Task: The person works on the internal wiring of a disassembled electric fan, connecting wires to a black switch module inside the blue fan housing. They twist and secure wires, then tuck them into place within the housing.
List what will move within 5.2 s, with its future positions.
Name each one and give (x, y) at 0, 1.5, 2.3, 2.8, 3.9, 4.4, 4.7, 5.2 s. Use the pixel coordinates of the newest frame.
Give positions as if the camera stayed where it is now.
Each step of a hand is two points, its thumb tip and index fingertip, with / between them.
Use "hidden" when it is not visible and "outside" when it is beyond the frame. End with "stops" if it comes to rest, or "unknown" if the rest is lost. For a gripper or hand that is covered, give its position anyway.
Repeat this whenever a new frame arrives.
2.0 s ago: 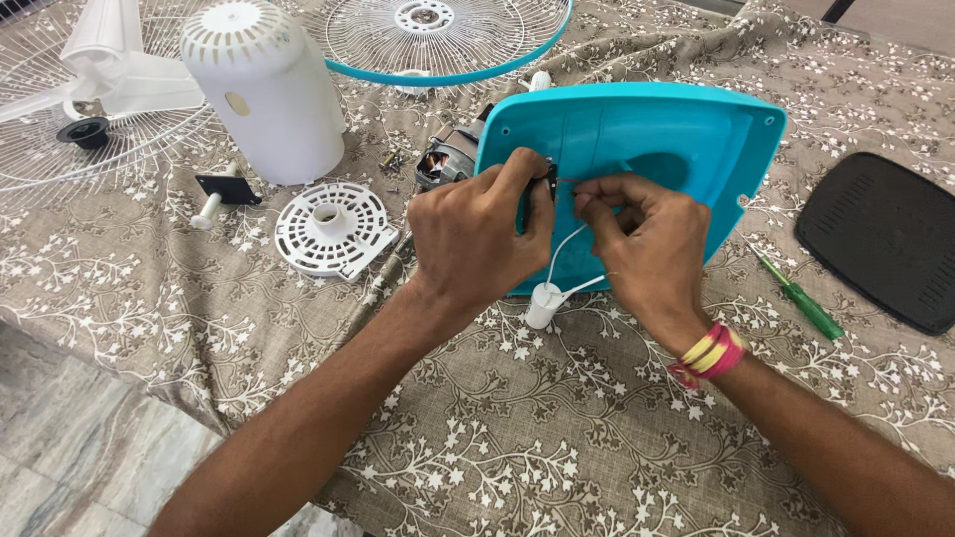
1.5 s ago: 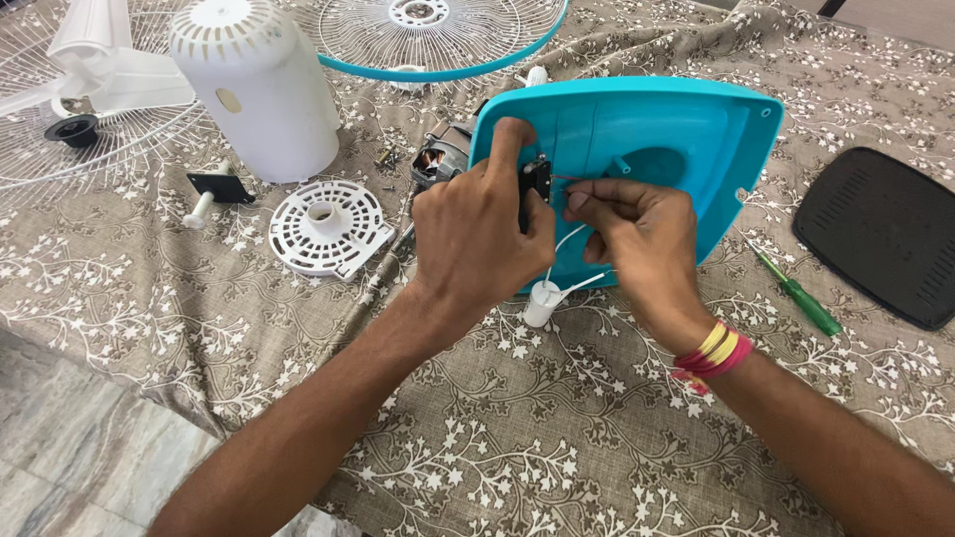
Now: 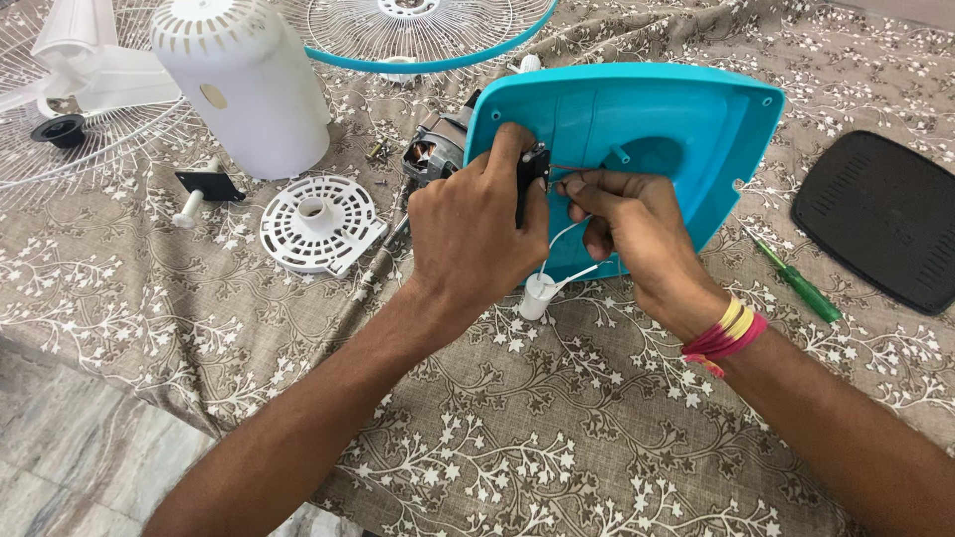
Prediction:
left hand: (532, 187)/(522, 157) (535, 190)/(519, 149) (537, 192)/(521, 151) (538, 192)/(519, 150) (539, 194)/(522, 144) (551, 185)/(549, 155) (550, 189)/(550, 179) (581, 213)/(557, 180)

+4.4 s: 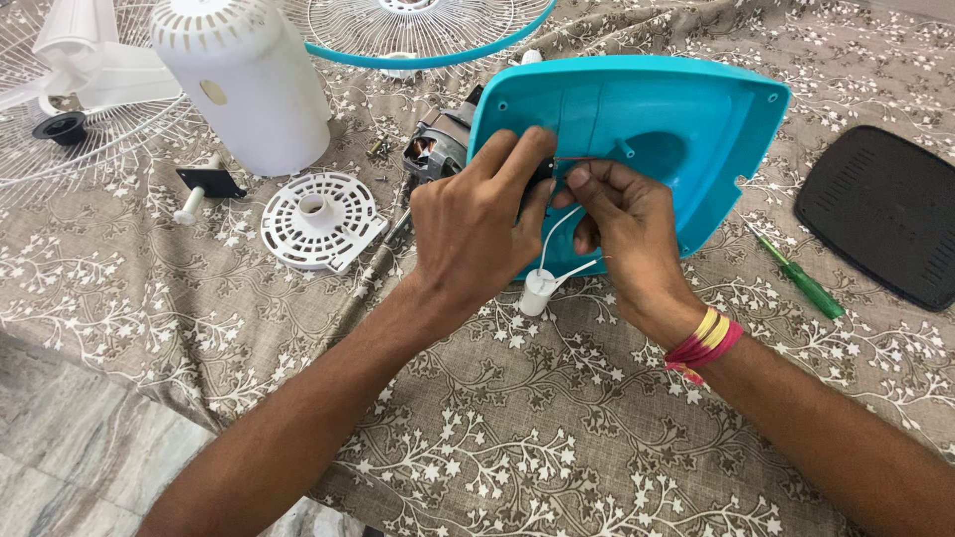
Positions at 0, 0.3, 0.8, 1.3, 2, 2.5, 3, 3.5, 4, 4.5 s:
left hand: (550, 179)/(548, 150) (549, 184)/(550, 174) (581, 208)/(556, 175) (562, 186)/(557, 169) (536, 197)/(540, 183) (533, 192)/(543, 178) (538, 203)/(545, 176) (553, 185)/(550, 164) stops
right hand: (576, 175)/(558, 181) (579, 171)/(559, 181) (586, 175)/(558, 182) (571, 189)/(559, 193) (570, 193)/(561, 201) (574, 188)/(567, 197) (571, 188)/(563, 200) (570, 186)/(564, 200) (576, 184)/(566, 194) (581, 178)/(573, 188)

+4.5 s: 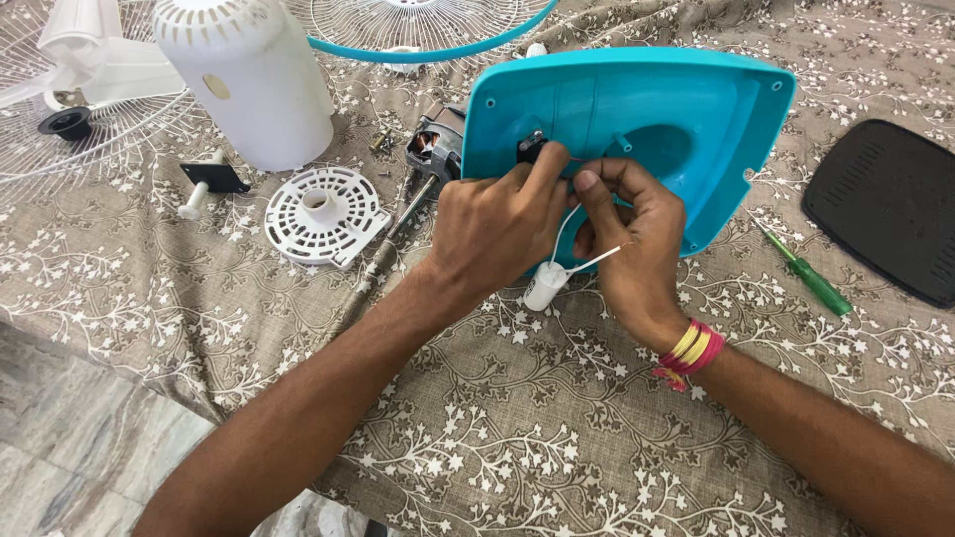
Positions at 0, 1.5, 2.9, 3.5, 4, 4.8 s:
left hand: (559, 177)/(554, 154) (549, 183)/(554, 150) (547, 186)/(551, 149) (535, 180)/(552, 152) (557, 184)/(557, 161) (549, 191)/(559, 169)

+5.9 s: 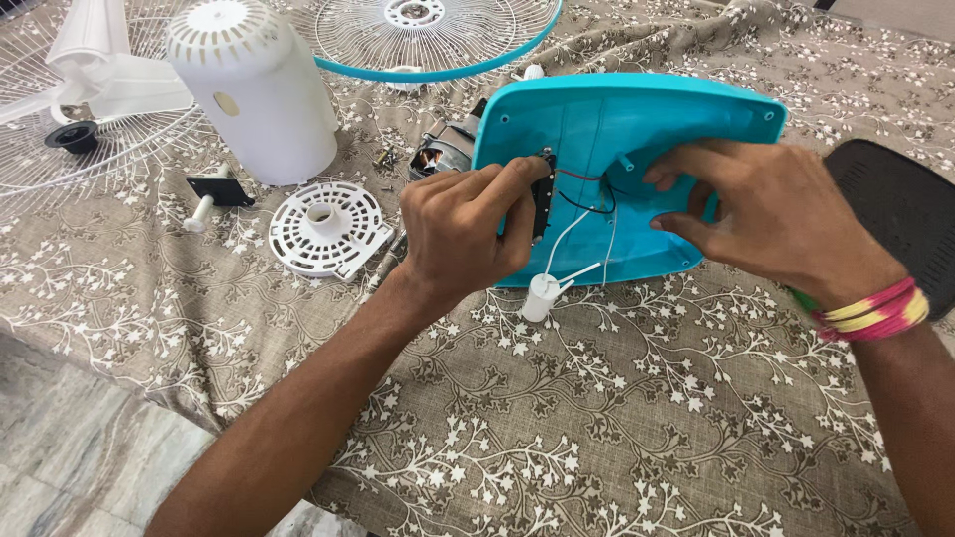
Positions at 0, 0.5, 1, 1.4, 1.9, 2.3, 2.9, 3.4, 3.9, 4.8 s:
white cylindrical capacitor with leads: (540, 298) (540, 298) (537, 300) (540, 296) (542, 289) (549, 283) (559, 311) (559, 312) (557, 311) hidden
left hand: (519, 179)/(542, 169) (525, 186)/(545, 176) (547, 241)/(559, 229) (568, 280)/(568, 266) (570, 281)/(576, 274) (597, 270)/(607, 262) (612, 223)/(614, 202) (615, 226)/(620, 210) (614, 227)/(617, 212) (607, 216)/(608, 211)
right hand: (660, 235)/(661, 187) (636, 275)/(612, 252) (621, 274)/(615, 262) (696, 254)/(696, 235) (671, 230)/(669, 195) (663, 218)/(663, 199) (638, 235)/(652, 212) (639, 228)/(650, 215) (634, 224)/(646, 184) (665, 196)/(664, 168)

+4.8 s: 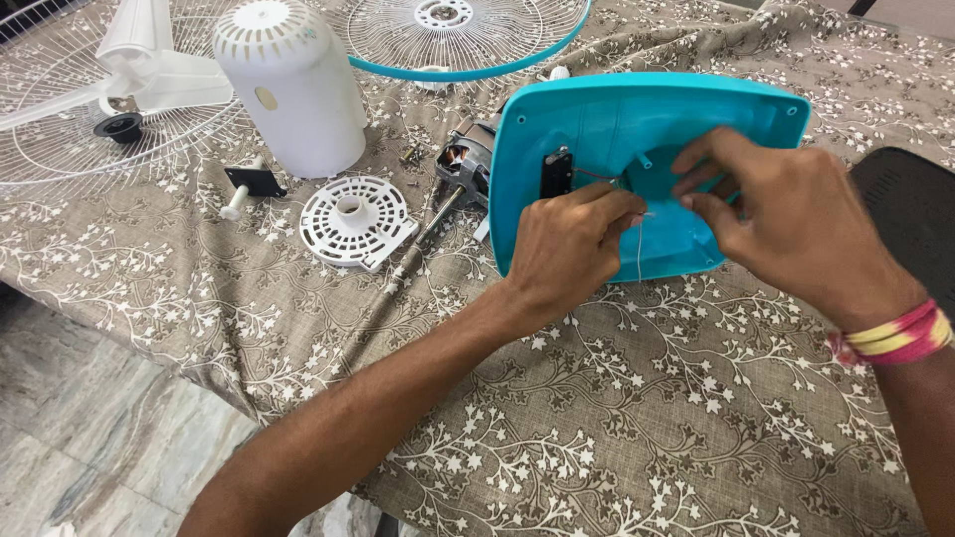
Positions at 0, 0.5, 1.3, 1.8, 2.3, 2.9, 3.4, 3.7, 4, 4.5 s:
left hand: (634, 218)/(636, 214) (629, 217)/(633, 211) (607, 221)/(625, 210) (605, 219)/(619, 212) (600, 231)/(615, 223) (608, 229)/(619, 217) stops
right hand: (693, 201)/(694, 172) (651, 221)/(660, 203) (663, 207)/(663, 194) (647, 222)/(657, 211) (661, 204)/(659, 224) (651, 226)/(663, 218) (666, 197)/(660, 224) (637, 232)/(658, 216) (644, 211)/(650, 213) (644, 213)/(641, 220)

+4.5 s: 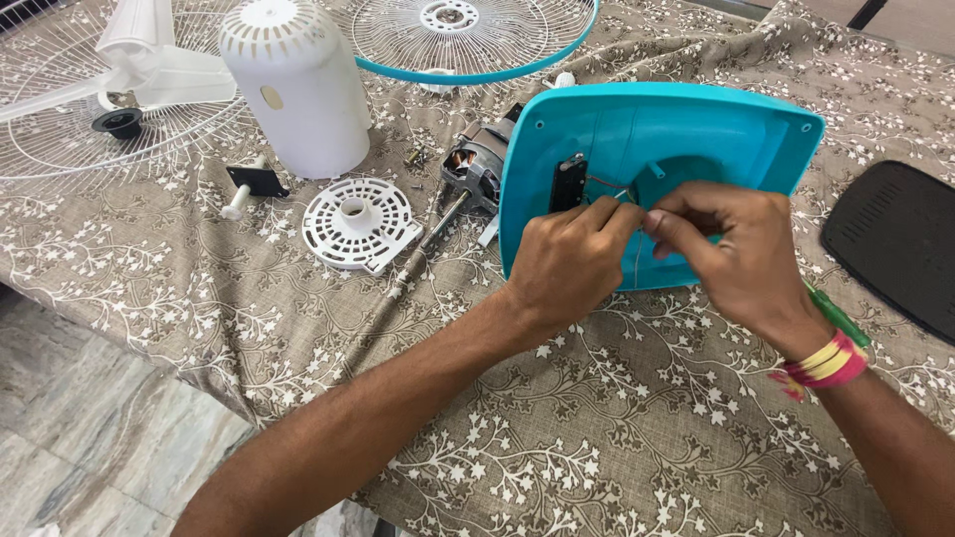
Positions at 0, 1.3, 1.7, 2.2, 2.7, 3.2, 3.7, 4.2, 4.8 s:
white cylindrical capacitor with leads: hidden (641, 297) (648, 280) (654, 269) (637, 224) (637, 221) (642, 234) (647, 226) (649, 209)
thin coloured fan wires: (621, 191) (634, 198) (642, 180) stops
left hand: (616, 225)/(628, 218) (639, 309)/(642, 250) (667, 316)/(651, 232) (686, 303)/(656, 231) (668, 262)/(654, 230) (640, 256)/(639, 221) (648, 275)/(643, 209) (657, 254)/(645, 196) (664, 245)/(653, 173)
right hand: (655, 218)/(651, 225) (715, 218)/(727, 214) (724, 190)/(741, 190) (702, 213)/(722, 207) (676, 243)/(693, 219) (661, 226)/(671, 218) (674, 202)/(671, 194) (670, 197)/(690, 168) (654, 210)/(672, 176)

